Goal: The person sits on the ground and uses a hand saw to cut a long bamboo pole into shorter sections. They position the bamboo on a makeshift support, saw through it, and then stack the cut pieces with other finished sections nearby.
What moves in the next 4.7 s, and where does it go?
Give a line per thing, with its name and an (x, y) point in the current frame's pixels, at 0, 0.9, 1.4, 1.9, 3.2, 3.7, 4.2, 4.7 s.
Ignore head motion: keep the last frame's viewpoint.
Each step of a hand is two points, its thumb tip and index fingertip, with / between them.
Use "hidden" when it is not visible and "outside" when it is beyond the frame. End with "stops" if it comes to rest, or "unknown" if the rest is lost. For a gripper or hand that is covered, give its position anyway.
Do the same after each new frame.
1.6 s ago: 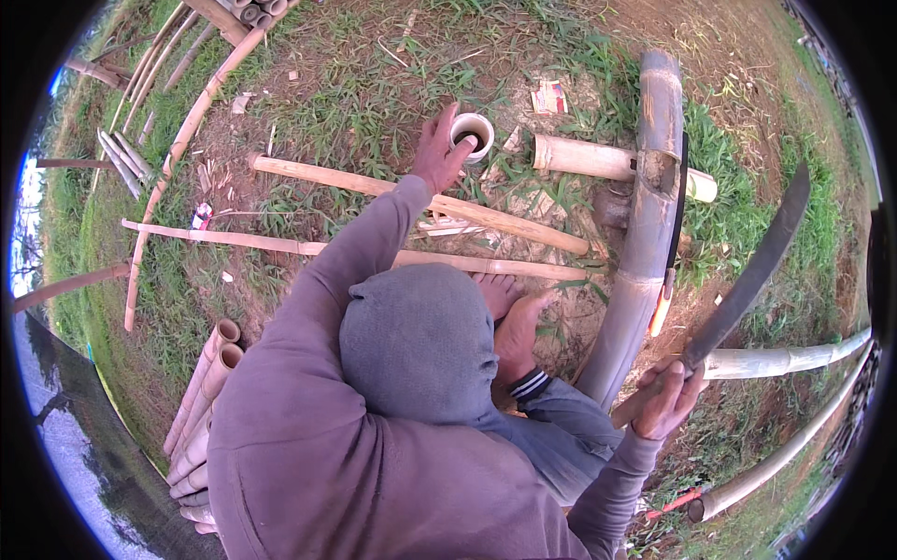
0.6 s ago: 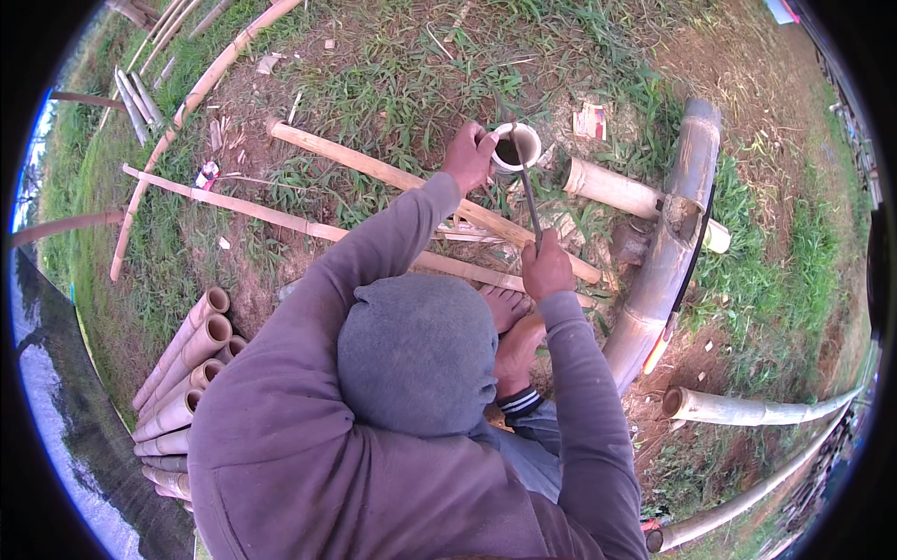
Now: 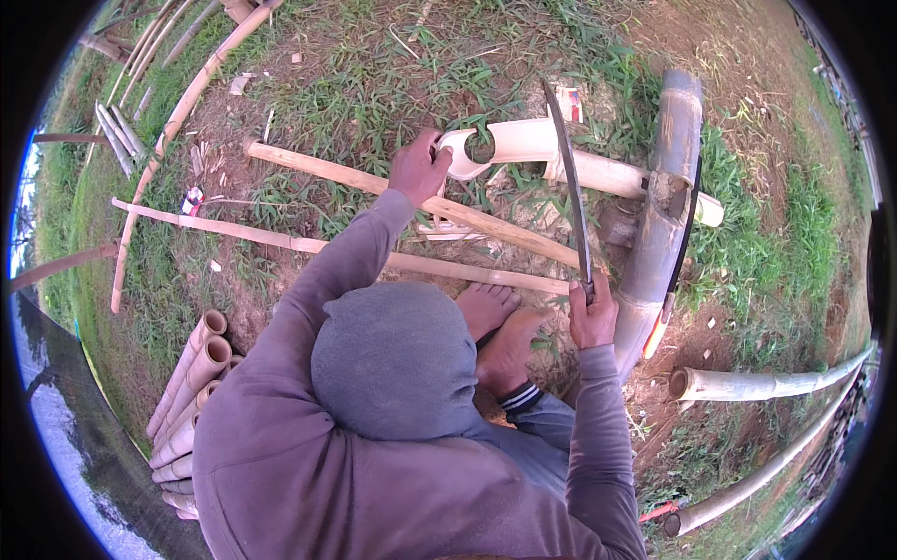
machete: (573, 189) (668, 407) (639, 410) stops
short split bamboo half: (457, 155) (466, 92) (495, 169) (505, 175) (509, 177) (498, 174) (497, 170) (559, 231)
short split bamboo half: (521, 140) (551, 211) (551, 211) (551, 211) (551, 211) (551, 211) (549, 201) (626, 301)
left hand: (448, 148)/(437, 137) (428, 88)/(428, 83) (478, 184)/(468, 179) (503, 186)/(480, 162) (503, 172)/(493, 162) (503, 176)/(488, 165) (513, 182)/(505, 168) (563, 207)/(577, 216)
right hand: (575, 286)/(583, 281) (628, 447)/(632, 448) (601, 468)/(601, 471) (612, 477)/(609, 480) (640, 458)/(637, 460) (646, 427)/(650, 424) (568, 345)/(581, 334) (616, 315)/(612, 311)

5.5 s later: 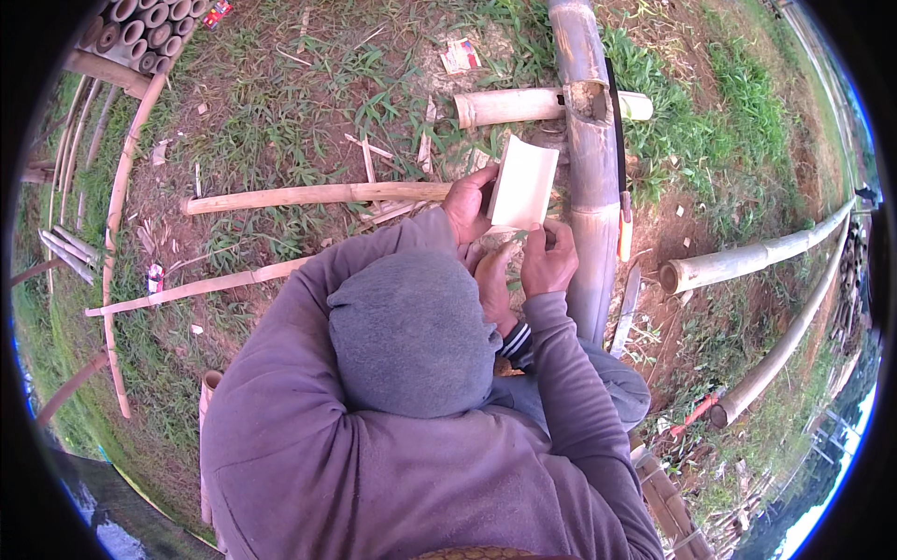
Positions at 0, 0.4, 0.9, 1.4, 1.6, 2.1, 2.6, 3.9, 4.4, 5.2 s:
short split bamboo half: (498, 189) (501, 184) (502, 211) (521, 230) (519, 233) (519, 235) (493, 224) (498, 200) (504, 209) (485, 220)
short split bamboo half: (524, 185) (527, 193) (529, 224) (589, 182) (585, 185) (588, 189) (527, 219) (521, 207) (536, 213) (544, 214)
left hand: (498, 160)/(527, 169) (510, 174)/(530, 171) (510, 190)/(533, 194) (515, 204)/(533, 207) (516, 207)/(534, 208) (514, 208)/(530, 208) (504, 190)/(530, 202) (501, 210)/(521, 195) (482, 167)/(516, 194) (480, 198)/(495, 209)
right hand: (536, 227)/(540, 225) (525, 237)/(537, 234) (546, 236)/(570, 212) (613, 199)/(637, 183) (612, 201)/(634, 183) (615, 202)/(635, 187) (552, 221)/(569, 199) (501, 242)/(513, 224) (503, 243)/(553, 219) (521, 236)/(556, 226)

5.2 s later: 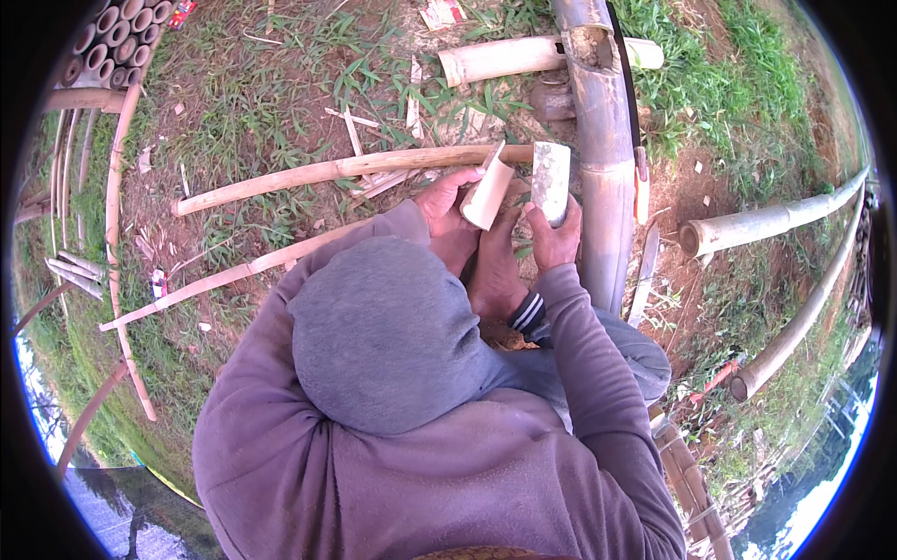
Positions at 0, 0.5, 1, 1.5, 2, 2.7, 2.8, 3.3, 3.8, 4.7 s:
short split bamboo half: (486, 190) (498, 164) (503, 166) (506, 157) (525, 163) (503, 105) (497, 77) (515, 116) (489, 22) hidden
short split bamboo half: (551, 181) (525, 161) (521, 163) (520, 155) (528, 163) (506, 106) (500, 78) (517, 117) (492, 21) hidden
cross-shaped bamboo support: (603, 112) (603, 112) (603, 112) (603, 112) (597, 101) (595, 107) (599, 105) (629, 107) (624, 105) (618, 109)
left hand: (479, 167)/(496, 177) (503, 175)/(494, 150) (494, 166)/(481, 137) (498, 168)/(491, 126) (519, 144)/(505, 136) (479, 95)/(473, 88) (469, 72)/(462, 66) (491, 114)/(480, 113) (478, 64)/(472, 58) (553, 132)/(547, 90)
right hand: (527, 205)/(566, 192) (505, 206)/(524, 183) (514, 201)/(550, 165) (508, 191)/(545, 157) (577, 110)/(595, 79) (568, 83)/(586, 70) (572, 81)/(590, 70) (611, 77)/(626, 73) (601, 76)/(619, 68) (598, 78)/(611, 70)

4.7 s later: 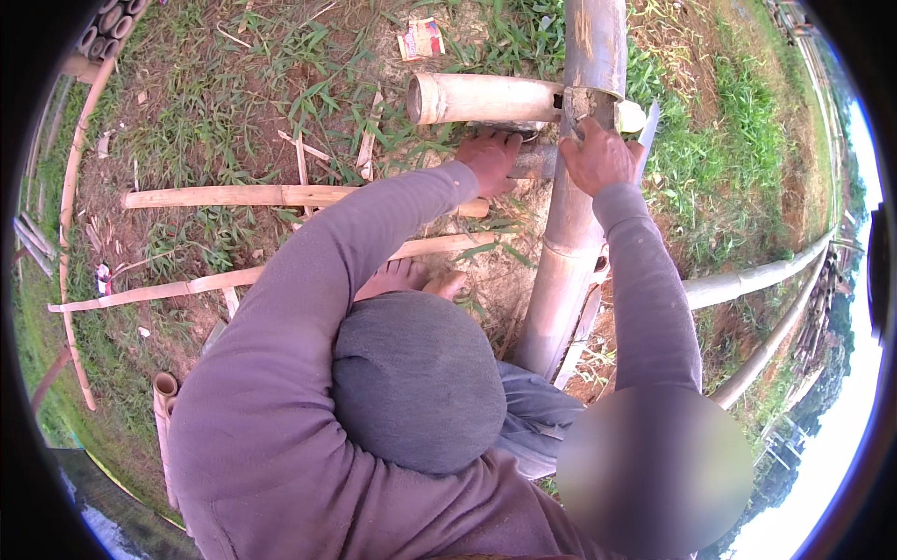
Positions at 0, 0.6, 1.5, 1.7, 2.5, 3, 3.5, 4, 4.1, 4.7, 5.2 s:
cross-shaped bamboo support: (582, 175) (581, 171) (580, 174) (568, 171) (543, 163) stops
dark wooden block: (521, 158) (382, 174) (350, 168) (350, 168) (350, 168) (376, 162) (324, 207) (266, 332) (277, 339) (612, 468) (501, 536)
left hand: (508, 185)/(511, 139) (351, 195)/(356, 146) (501, 141)/(492, 140) (506, 141)/(502, 147) (413, 182)/(412, 144) (347, 184)/(361, 120) (299, 247)/(281, 185) (281, 341)/(261, 320) (266, 338)/(257, 318) (495, 414)/(667, 322) (476, 490)/(520, 494)
right hand: (567, 140)/(583, 131) (570, 140)/(583, 129) (569, 141)/(584, 134) (559, 141)/(568, 132) (555, 262)/(597, 243) (515, 313)/(564, 292) (519, 307)/(560, 287) (541, 300)/(571, 281) (527, 309)/(557, 283) (570, 549)/(679, 511) (488, 515)/(504, 471)

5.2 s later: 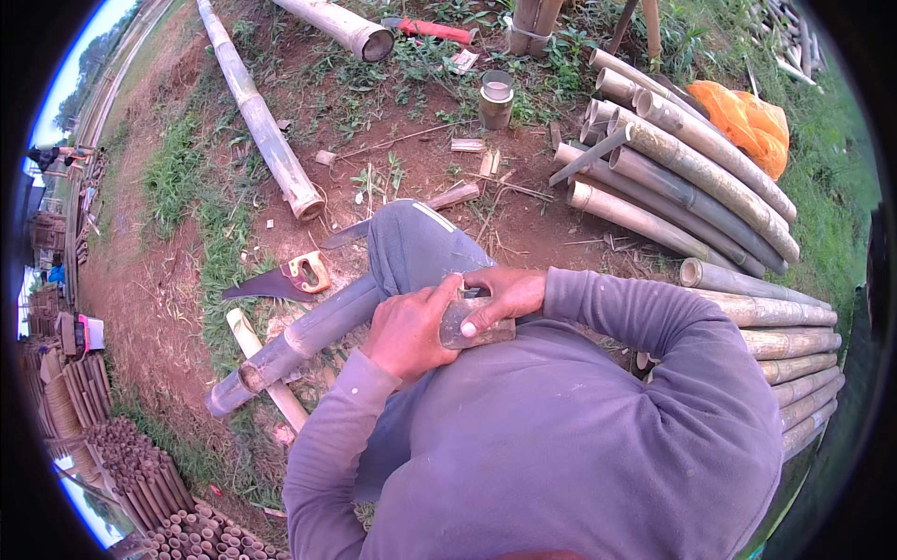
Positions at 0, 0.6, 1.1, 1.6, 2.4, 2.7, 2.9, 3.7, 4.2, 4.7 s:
dark wooden block: (476, 321) (568, 264) (548, 269) hidden hidden hidden hidden hidden hidden hidden
left hand: (455, 344)/(457, 276) (285, 336)/(260, 298) (304, 372)/(279, 343) (300, 364)/(274, 339) (298, 376)/(274, 352) (298, 378)/(274, 358) stops
right hand: (465, 336)/(447, 301) (580, 277)/(592, 244) (544, 260)/(554, 245) (346, 258)/(339, 238) (371, 274)/(361, 259) (372, 275)/(361, 260) (371, 277)/(361, 261) stops

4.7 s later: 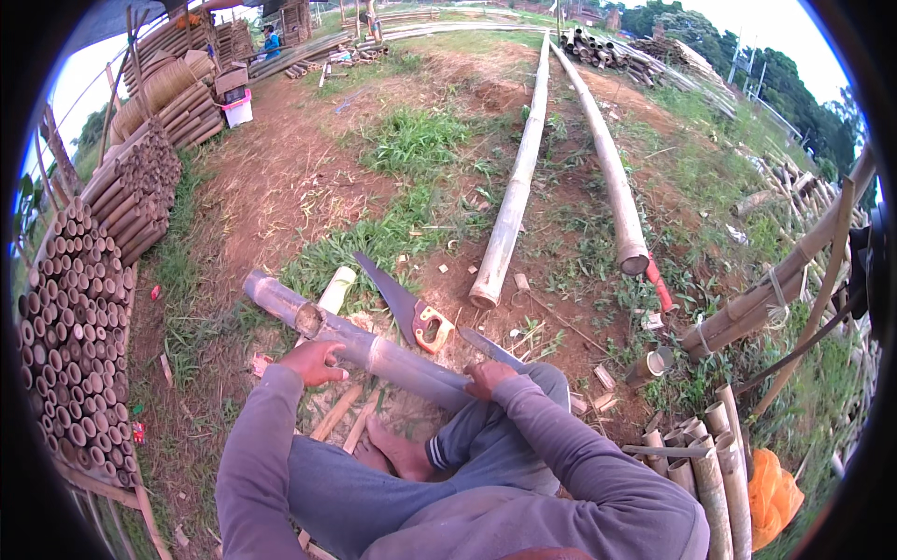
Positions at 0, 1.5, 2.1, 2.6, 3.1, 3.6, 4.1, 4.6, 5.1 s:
long pale bamboo pole: (523, 171) (523, 171) (523, 171) (523, 171) (523, 171) (484, 178) (476, 178) (450, 157) (255, 256)
left hand: (346, 379)/(339, 346) (342, 383)/(337, 351) (340, 378)/(334, 346) (340, 378)/(335, 346) (357, 383)/(356, 341) (344, 400)/(348, 360) (317, 397)/(314, 362) (314, 384)/(312, 343) (335, 381)/(344, 380)
right hand: (466, 389)/(468, 372) (466, 393)/(468, 377) (465, 389)/(469, 373) (466, 390)/(468, 372) (461, 379)/(465, 365) (481, 292)/(509, 287) (483, 274)/(501, 275) (461, 226)/(453, 234) (368, 399)/(372, 405)

